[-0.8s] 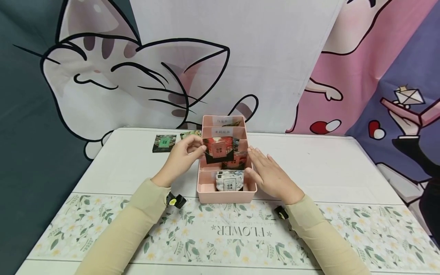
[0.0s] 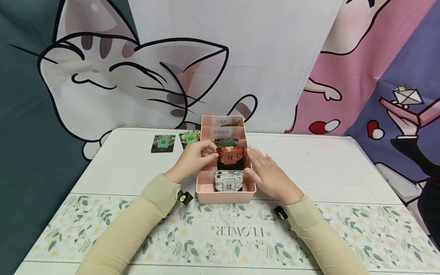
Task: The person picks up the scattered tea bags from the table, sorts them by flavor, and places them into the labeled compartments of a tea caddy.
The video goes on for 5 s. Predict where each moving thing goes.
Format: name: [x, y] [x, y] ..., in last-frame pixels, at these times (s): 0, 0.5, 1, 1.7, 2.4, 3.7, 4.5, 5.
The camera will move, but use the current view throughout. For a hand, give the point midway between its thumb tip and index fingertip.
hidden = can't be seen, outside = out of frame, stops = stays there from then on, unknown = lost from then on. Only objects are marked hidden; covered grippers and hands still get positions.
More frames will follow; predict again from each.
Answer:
left hand: [217, 154] [219, 158] [220, 158] [207, 146] [159, 127] [152, 138] stops

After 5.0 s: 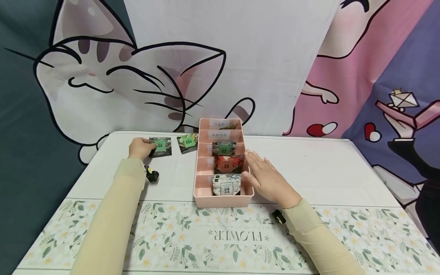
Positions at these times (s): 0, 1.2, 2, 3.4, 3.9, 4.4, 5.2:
dark green tea bag: [161, 147] [161, 143] [167, 131] [210, 131] [221, 136] [224, 141] [225, 149]
left hand: [151, 144] [150, 137] [155, 128] [197, 127] [209, 131] [211, 138] [213, 144]

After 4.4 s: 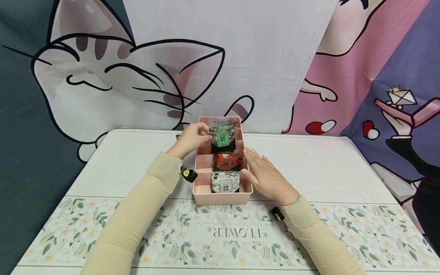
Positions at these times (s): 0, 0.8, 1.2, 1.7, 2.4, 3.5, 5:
yellow-green tea bag: [179, 137] [179, 137] [179, 137] [179, 137] [179, 137] [188, 139] [181, 127]
left hand: [210, 137] [212, 142] [208, 138] [188, 126] [174, 133] [176, 135] [171, 125]

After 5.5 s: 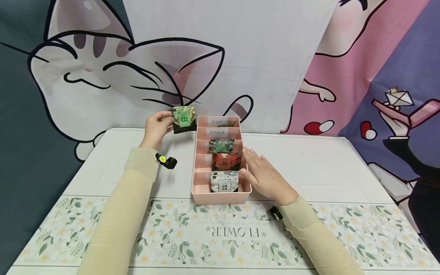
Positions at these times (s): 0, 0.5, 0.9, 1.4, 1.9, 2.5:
yellow-green tea bag: [184, 119] [194, 112] [204, 108] [210, 111] [216, 114] hidden
left hand: [172, 116] [182, 109] [191, 107] [199, 109] [205, 112] unknown

